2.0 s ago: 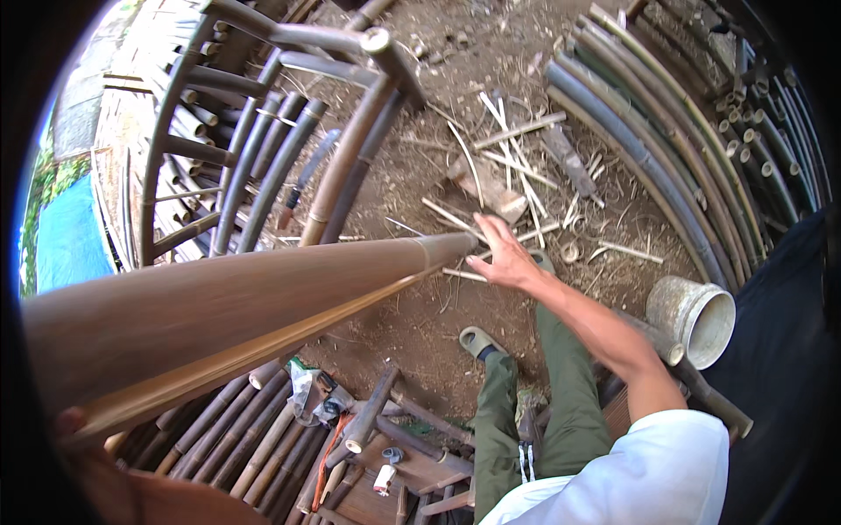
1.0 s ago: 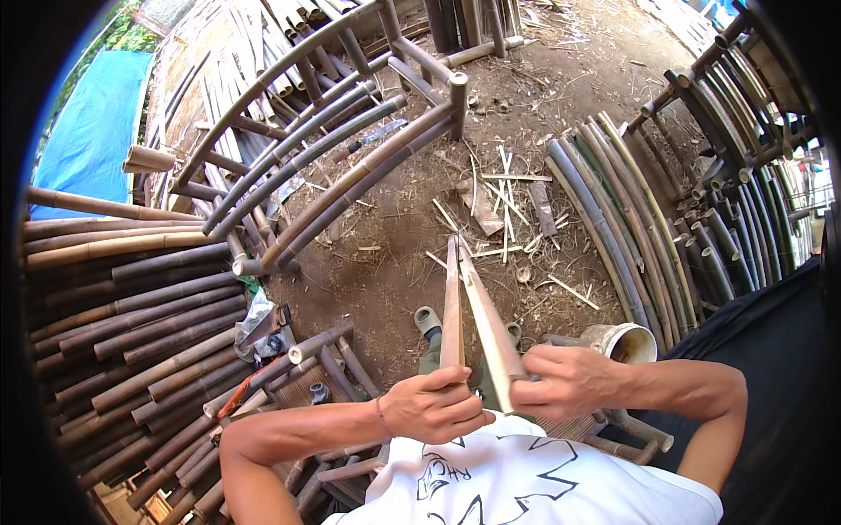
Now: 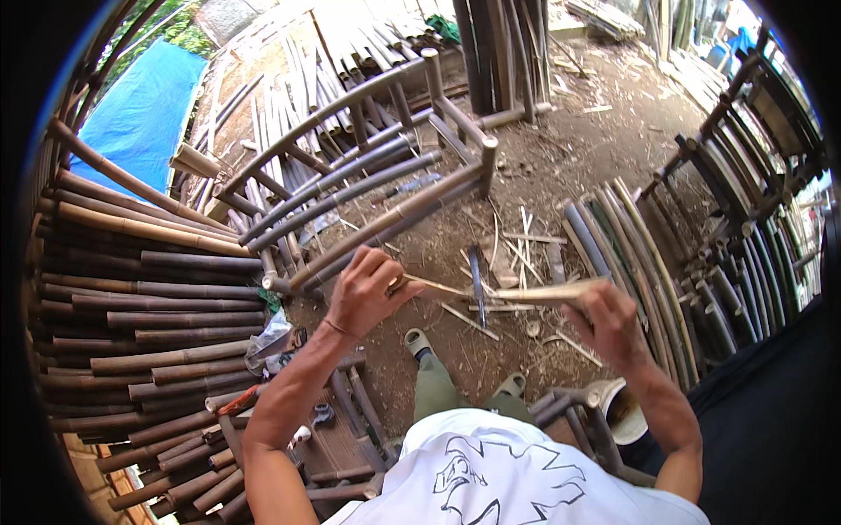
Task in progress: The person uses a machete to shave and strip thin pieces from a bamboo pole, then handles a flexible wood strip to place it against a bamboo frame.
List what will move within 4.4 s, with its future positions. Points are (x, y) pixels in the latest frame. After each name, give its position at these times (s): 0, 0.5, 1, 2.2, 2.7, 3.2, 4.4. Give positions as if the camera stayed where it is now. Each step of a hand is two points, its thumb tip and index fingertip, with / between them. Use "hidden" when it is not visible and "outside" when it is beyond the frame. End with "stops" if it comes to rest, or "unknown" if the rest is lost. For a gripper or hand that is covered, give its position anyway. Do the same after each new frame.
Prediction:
machete with wooden handle: (411, 185) (411, 185) (411, 185) (411, 185) (411, 185) (411, 185) (496, 290)
brown split bamboo half: (545, 294) (535, 165) (489, 70) (447, 104) stops
brown split bamboo half: (427, 283) (295, 238) (287, 208) (418, 115) (447, 108) stops
dark grey split bamboo pole: (342, 194) (342, 194) (342, 194) (342, 194) (342, 194) (342, 194) (374, 185)
left hand: (414, 286)/(398, 271) (231, 213)/(226, 230) (244, 220)/(238, 238) (362, 112)/(371, 121) (384, 90)/(390, 94) (259, 108)/(270, 114) (310, 223)/(309, 209)
right hand: (564, 304)/(579, 301) (546, 88)/(567, 81) (459, 53)/(457, 50) (469, 111)/(471, 106) (440, 109)/(448, 118) (415, 205)/(420, 205) (482, 316)/(490, 315)

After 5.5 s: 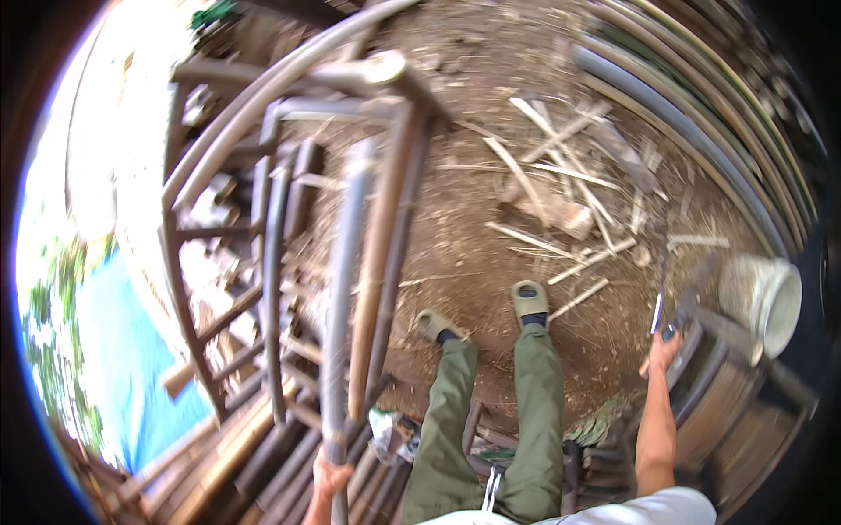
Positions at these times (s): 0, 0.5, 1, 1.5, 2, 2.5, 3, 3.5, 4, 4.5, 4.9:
machete with wooden handle: (658, 302) (559, 369) (318, 430) (313, 442) (194, 480) outside (268, 492) (431, 401) (397, 402) (396, 403) (408, 420)
dark grey split bamboo pole: (339, 322) (393, 344) (350, 362) (316, 359) (229, 373) (245, 409) outside (346, 508) (362, 461) stops
dark metal blade: (690, 299) (675, 273) (658, 248) stops
left hand: (354, 465)/(341, 443) (372, 501)/(375, 476) (341, 508)/(342, 473) outside/(332, 487) outside outside/(313, 517) outside outside outside outside outside
right hand: (658, 331)/(670, 326) (541, 371)/(542, 343) (319, 424)/(332, 409) (288, 430)/(305, 417) (199, 505)/(217, 482) outside outside/(308, 518) (471, 427)/(477, 404) (441, 411)/(446, 405) (443, 415)/(444, 408) (457, 403)/(459, 397)

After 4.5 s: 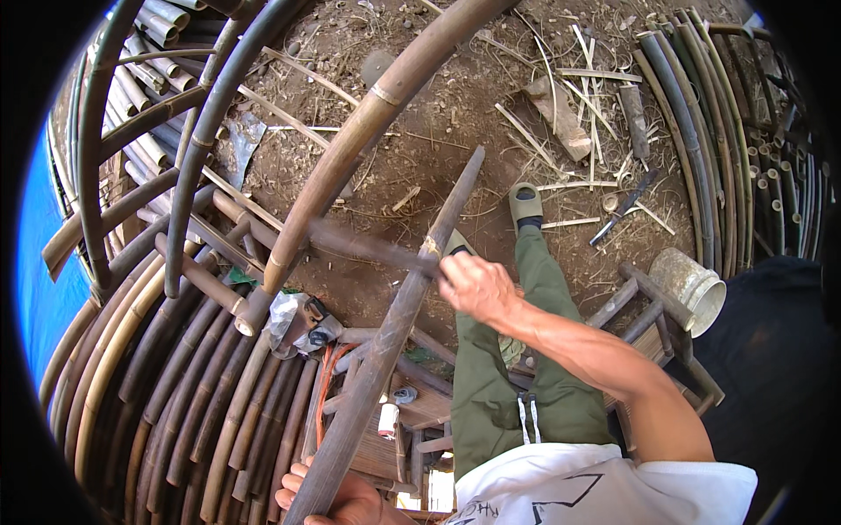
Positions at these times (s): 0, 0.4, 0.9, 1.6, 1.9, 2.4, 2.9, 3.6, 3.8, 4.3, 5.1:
machete with wooden handle: (392, 255) (394, 284) (613, 249) hidden hidden hidden hidden hidden outside outside outside
dark grey split bamboo pole: (390, 335) (391, 342) (291, 479) outside outside outside outside outside outside outside outside
left hand: (306, 522)/(283, 489) (308, 523)/(289, 490) outside/(205, 505) outside outside outside outside outside outside outside outside
right hand: (445, 284)/(454, 274) (460, 272)/(468, 264) (608, 296)/(617, 277) unknown

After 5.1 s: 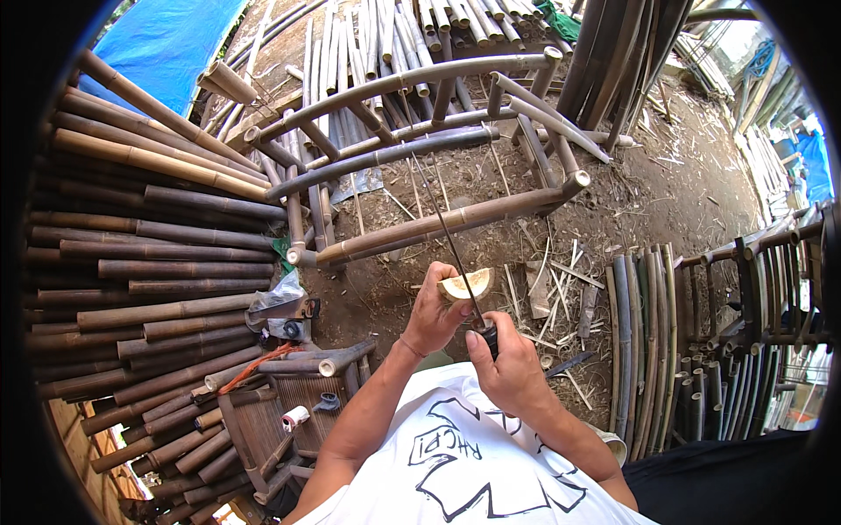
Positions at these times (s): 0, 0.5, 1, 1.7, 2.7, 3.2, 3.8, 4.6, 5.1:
machete with wooden handle: (457, 262) (455, 241) (470, 251) (463, 241) (483, 271) (472, 285) (658, 241) (686, 268) (665, 313)
dark grey split bamboo pole: (465, 285) (461, 266) (466, 249) (475, 262) (515, 199) (493, 212) (590, 283) (589, 283) (565, 291)
wide pale bamboo slat: hidden hidden hidden hidden (497, 216) (480, 231) (538, 263) (177, 251) (510, 80)
left hand: (474, 302)/(456, 278) (417, 270)/(408, 201) (538, 180)/(547, 135) (482, 183)/(485, 177) (477, 186)/(472, 175) (446, 191)/(443, 181) (537, 282)/(524, 251) unknown
right hand: (469, 339)/(484, 322) (465, 312)/(482, 301) (467, 295)/(481, 294) (478, 301)/(483, 303) (477, 286)/(486, 287) (470, 321)/(475, 326) (618, 299)/(614, 274) (658, 293)/(652, 282) (621, 326)/(622, 306)

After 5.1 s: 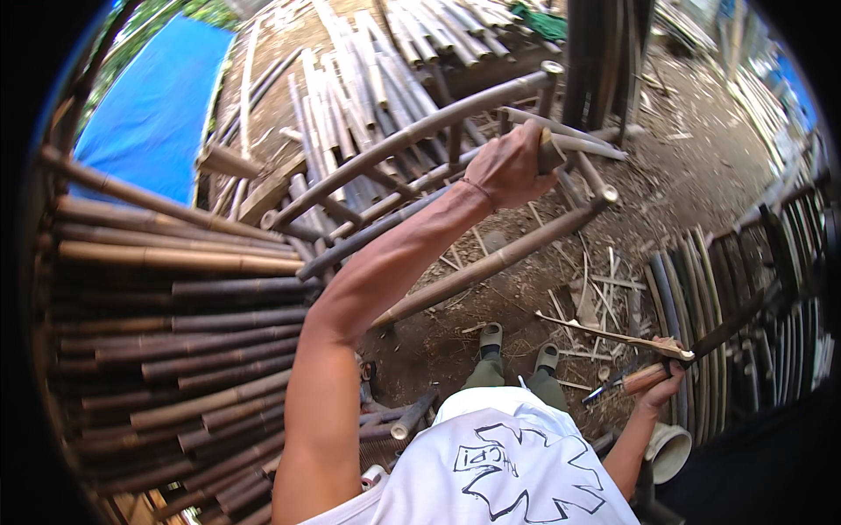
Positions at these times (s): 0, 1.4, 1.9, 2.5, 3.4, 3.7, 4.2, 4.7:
machete with wooden handle: (712, 341) (620, 357) (631, 353) (608, 335) (582, 315) (571, 305) (560, 319) (540, 322)
dark grey split bamboo pole: (620, 337) (615, 367) (623, 373) (607, 346) (585, 313) (606, 288) (614, 310) (589, 314)
wide pale bamboo slat: (549, 152) (592, 247) stops
left hand: (553, 167)/(535, 143) (609, 381)/(614, 372) (623, 379)/(628, 372) (719, 346)/(717, 321) (598, 263)/(608, 264) (608, 298)/(603, 283) (600, 308)/(580, 299) (570, 315)/(539, 304)
right hand: (675, 362)/(673, 341) (631, 418)/(635, 397) (638, 419)/(645, 397) (640, 380)/(646, 365) (592, 349)/(599, 337) (572, 335)/(579, 330) (563, 349)/(571, 349) (551, 353)/(557, 350)

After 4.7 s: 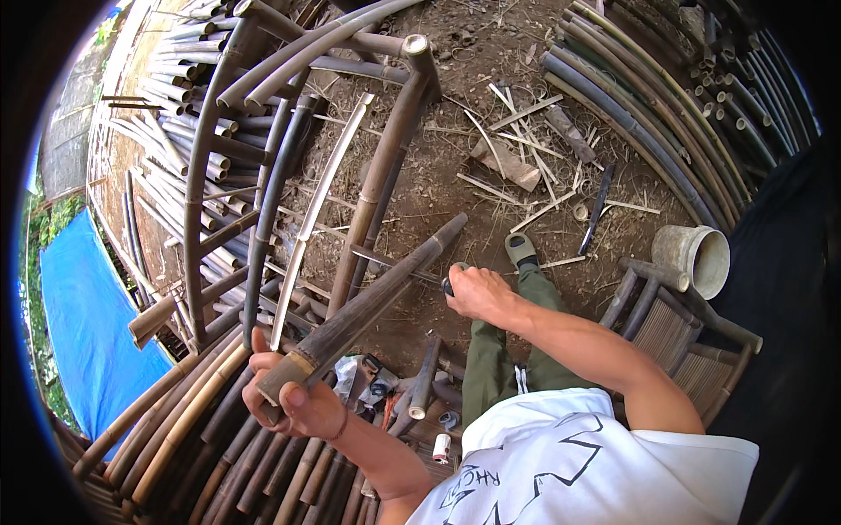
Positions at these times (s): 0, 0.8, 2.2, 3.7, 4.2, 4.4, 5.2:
machete with wooden handle: (410, 272) (418, 246) (524, 228) (655, 269) (646, 219) (641, 192) (741, 162)
dark grey split bamboo pole: (372, 304) (317, 263) (378, 381) (507, 332) (562, 276) (587, 250) (667, 212)
thin bamboo strip: hidden (335, 280) (355, 376) (237, 144) outside stops
left hand: (285, 390)/(271, 375) (241, 289)/(237, 281) unknown
right hand: (450, 297)/(459, 284) (447, 264)/(458, 248) (541, 256)/(543, 253) (576, 326)/(581, 285) (598, 286)/(597, 243) (593, 277)/(583, 236) (712, 203)/(697, 182)

